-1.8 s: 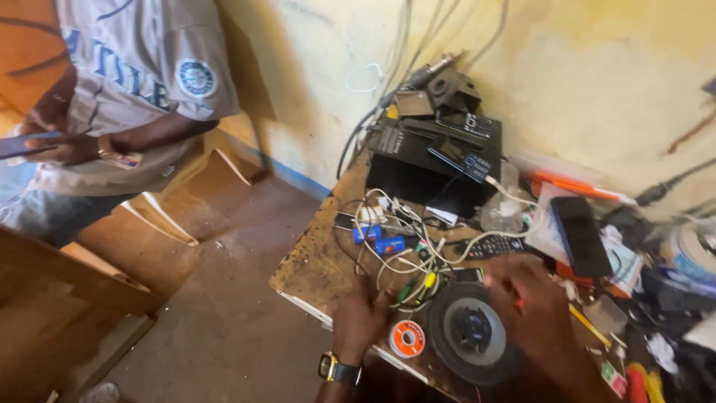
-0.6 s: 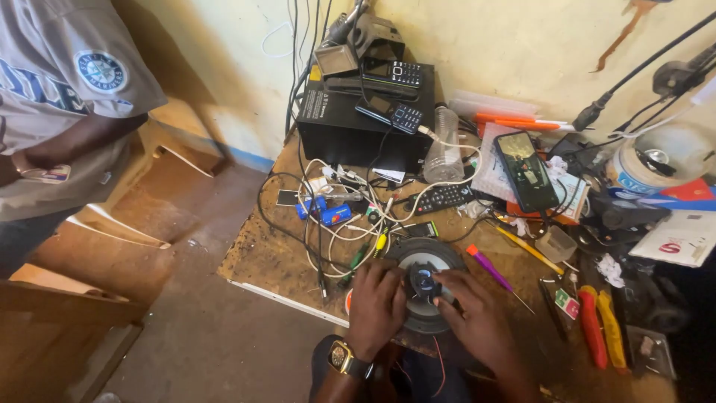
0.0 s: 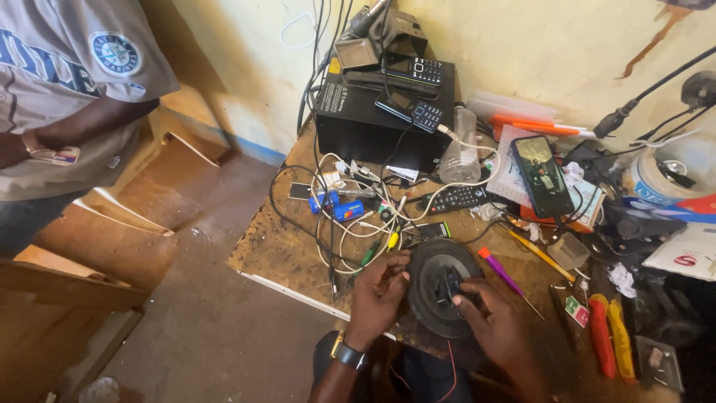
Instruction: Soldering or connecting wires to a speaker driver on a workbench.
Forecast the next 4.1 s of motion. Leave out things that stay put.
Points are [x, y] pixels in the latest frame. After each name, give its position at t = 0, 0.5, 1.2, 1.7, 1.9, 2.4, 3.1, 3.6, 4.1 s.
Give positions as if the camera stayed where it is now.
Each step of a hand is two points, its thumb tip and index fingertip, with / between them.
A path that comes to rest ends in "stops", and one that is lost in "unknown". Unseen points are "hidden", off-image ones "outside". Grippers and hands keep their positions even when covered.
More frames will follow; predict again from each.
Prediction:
round black speaker driver: [444, 288] [453, 292] [453, 290] [454, 290] [458, 291] [459, 292] [459, 294] [457, 295] [450, 291]
left hand: [406, 274]/[411, 260] [425, 285]/[425, 267] [423, 284]/[423, 265] [428, 285]/[426, 262] [434, 282]/[442, 268] [434, 285]/[425, 256] [433, 286]/[438, 265] [431, 286]/[438, 265] [420, 279]/[431, 264]
right hand: [459, 299]/[460, 287] [455, 305]/[466, 275] [450, 305]/[465, 277] [455, 308]/[467, 280] [456, 307]/[470, 281] [460, 309]/[475, 280] [457, 306]/[471, 282] [465, 302]/[470, 288] [462, 293]/[466, 277]

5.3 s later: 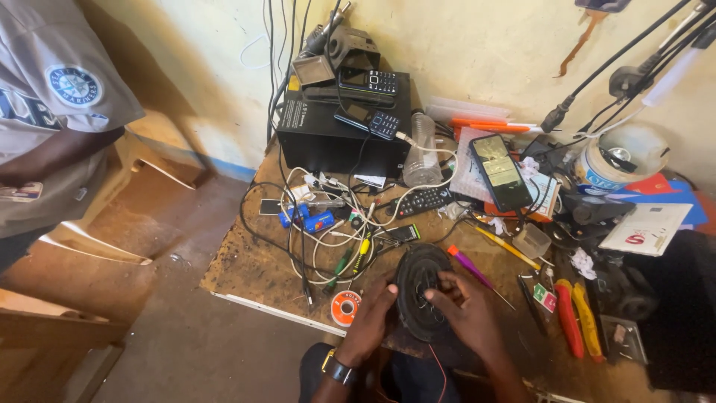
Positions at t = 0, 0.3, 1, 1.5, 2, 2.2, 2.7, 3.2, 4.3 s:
round black speaker driver: [424, 292] [424, 292] [425, 292] [423, 291] [429, 295] [429, 298] [454, 300] [432, 298] [358, 267]
left hand: [395, 284]/[407, 270] [394, 284]/[407, 270] [393, 286]/[406, 271] [397, 285]/[409, 270] [381, 285]/[396, 281] [381, 285]/[399, 285] [459, 345]/[440, 283] [453, 345]/[441, 289] [326, 270]/[345, 250]
right hand: [430, 292]/[437, 275] [426, 298]/[437, 273] [429, 300]/[441, 272] [422, 302]/[437, 272] [473, 303]/[463, 292] [477, 308]/[457, 288] [502, 319]/[483, 294] [441, 306]/[452, 276] [421, 291]/[418, 287]

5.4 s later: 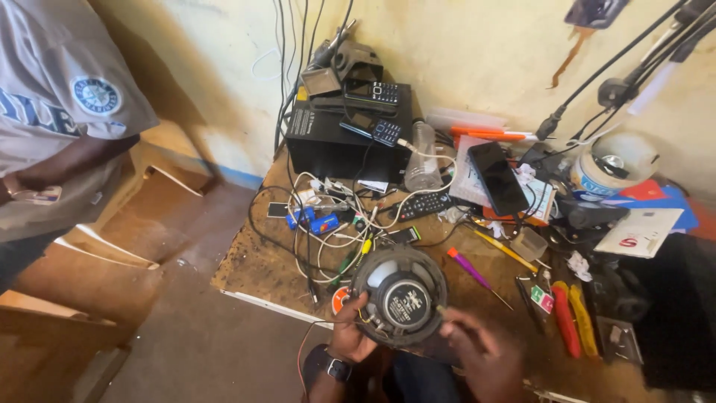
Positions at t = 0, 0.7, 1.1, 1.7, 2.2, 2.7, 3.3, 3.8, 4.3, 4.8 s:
round black speaker driver: [399, 297] [407, 304] [408, 303] [411, 299] [449, 316] [445, 318] [435, 315] [430, 313] [415, 299] [398, 289]
purple screwdriver with orange cap: [479, 278] [479, 278] [479, 278] [479, 278] [479, 278] [479, 278] [479, 278] [479, 278] [479, 278] [462, 266]
left hand: [365, 293]/[385, 278] [372, 300]/[395, 290] [380, 304]/[401, 297] [394, 311]/[407, 288] [433, 325]/[434, 288] [436, 328]/[433, 289] [421, 327]/[423, 302] [462, 359]/[418, 294] [424, 330]/[395, 280] [403, 318]/[380, 275]
right hand: [450, 325]/[449, 310] [435, 330]/[431, 325] [435, 325]/[427, 317] [439, 317]/[439, 312] [470, 330]/[470, 320] [466, 332]/[466, 323] [458, 323]/[455, 316] [453, 320]/[451, 311] [439, 305]/[436, 299] [452, 275]/[455, 255]

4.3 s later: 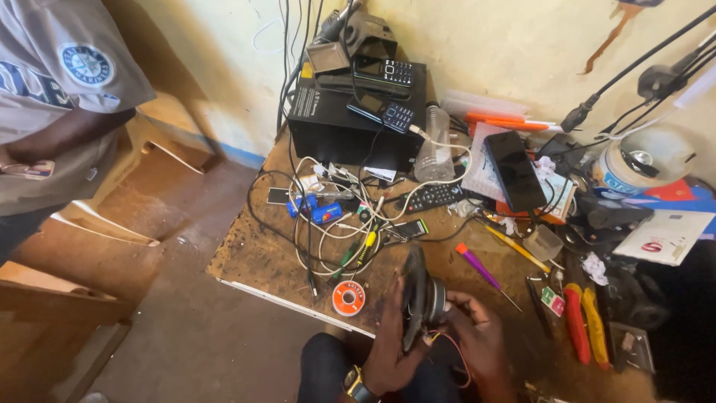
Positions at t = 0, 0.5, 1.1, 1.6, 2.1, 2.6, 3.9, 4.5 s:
round black speaker driver: [421, 300] [403, 290] [390, 280] [394, 280] [394, 279] [394, 279] [398, 283] [403, 285]
purple screwdriver with orange cap: [487, 275] [471, 264] [502, 310] [488, 304] [489, 304] [487, 304] [487, 312] [484, 317]
left hand: [430, 336]/[401, 281] [408, 322]/[385, 273] [387, 310]/[380, 282] [391, 310]/[385, 280] [390, 314]/[371, 281] [389, 313]/[372, 281] [394, 313]/[392, 286] [399, 313]/[398, 280]
right hand: [446, 307]/[442, 300] [460, 275]/[464, 253] [526, 319]/[547, 304] [512, 314]/[532, 299] [515, 313]/[534, 298] [512, 313]/[531, 296] [504, 323]/[507, 316] [496, 330]/[502, 321]

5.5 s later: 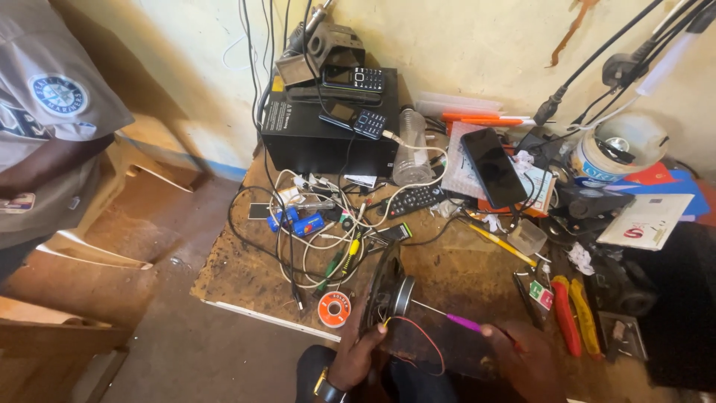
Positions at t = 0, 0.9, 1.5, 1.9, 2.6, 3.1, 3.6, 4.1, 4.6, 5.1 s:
purple screwdriver with orange cap: [468, 325] [470, 330] [466, 329] [461, 329] [457, 339] [457, 339] [458, 340] [457, 340] [467, 340] [461, 348]
left hand: [384, 324]/[373, 281] [388, 323]/[376, 276] [385, 329]/[377, 273] [364, 318]/[379, 286] [363, 312]/[373, 289] [365, 309]/[369, 285] [369, 310]/[377, 291] [368, 310]/[371, 288] [373, 315]/[381, 296] [376, 318]/[383, 294]
right hand: [487, 329]/[491, 346] [467, 341]/[480, 340] [463, 343]/[478, 328] [460, 339]/[469, 330] [456, 346]/[463, 335] [458, 345]/[465, 335] [449, 354]/[462, 336] [458, 343]/[457, 351] [471, 350]/[479, 337] [464, 350]/[469, 368]

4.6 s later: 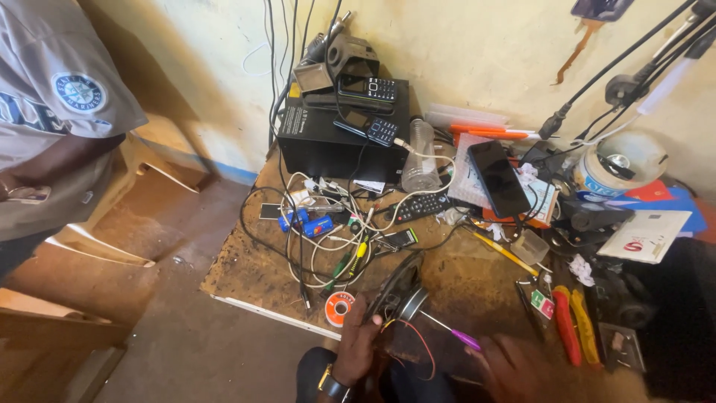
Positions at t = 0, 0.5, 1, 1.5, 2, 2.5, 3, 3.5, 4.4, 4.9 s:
round black speaker driver: [399, 293] [403, 294] [405, 295] [405, 296] [406, 296] [410, 304] [410, 302] [415, 306] stops
purple screwdriver with orange cap: [469, 341] [463, 350] [468, 349] [462, 357] [466, 352] [468, 360] [464, 359] [473, 357] [480, 351] [482, 350]
left hand: [379, 313]/[386, 296] [381, 317]/[389, 294] [383, 315]/[391, 292] [383, 318]/[391, 294] [383, 318]/[391, 292] [390, 324]/[393, 299] [390, 327]/[393, 299] [403, 337]/[405, 297] [411, 353]/[412, 305] [413, 347]/[407, 303]
right hand: [473, 351]/[481, 338] [466, 352]/[470, 371] [463, 355]/[474, 358] [461, 372]/[475, 366] [469, 358]/[468, 345] [465, 370]/[471, 368] [469, 363]/[457, 356] [475, 366]/[480, 351] [474, 358]/[477, 356] [474, 357]/[471, 354]

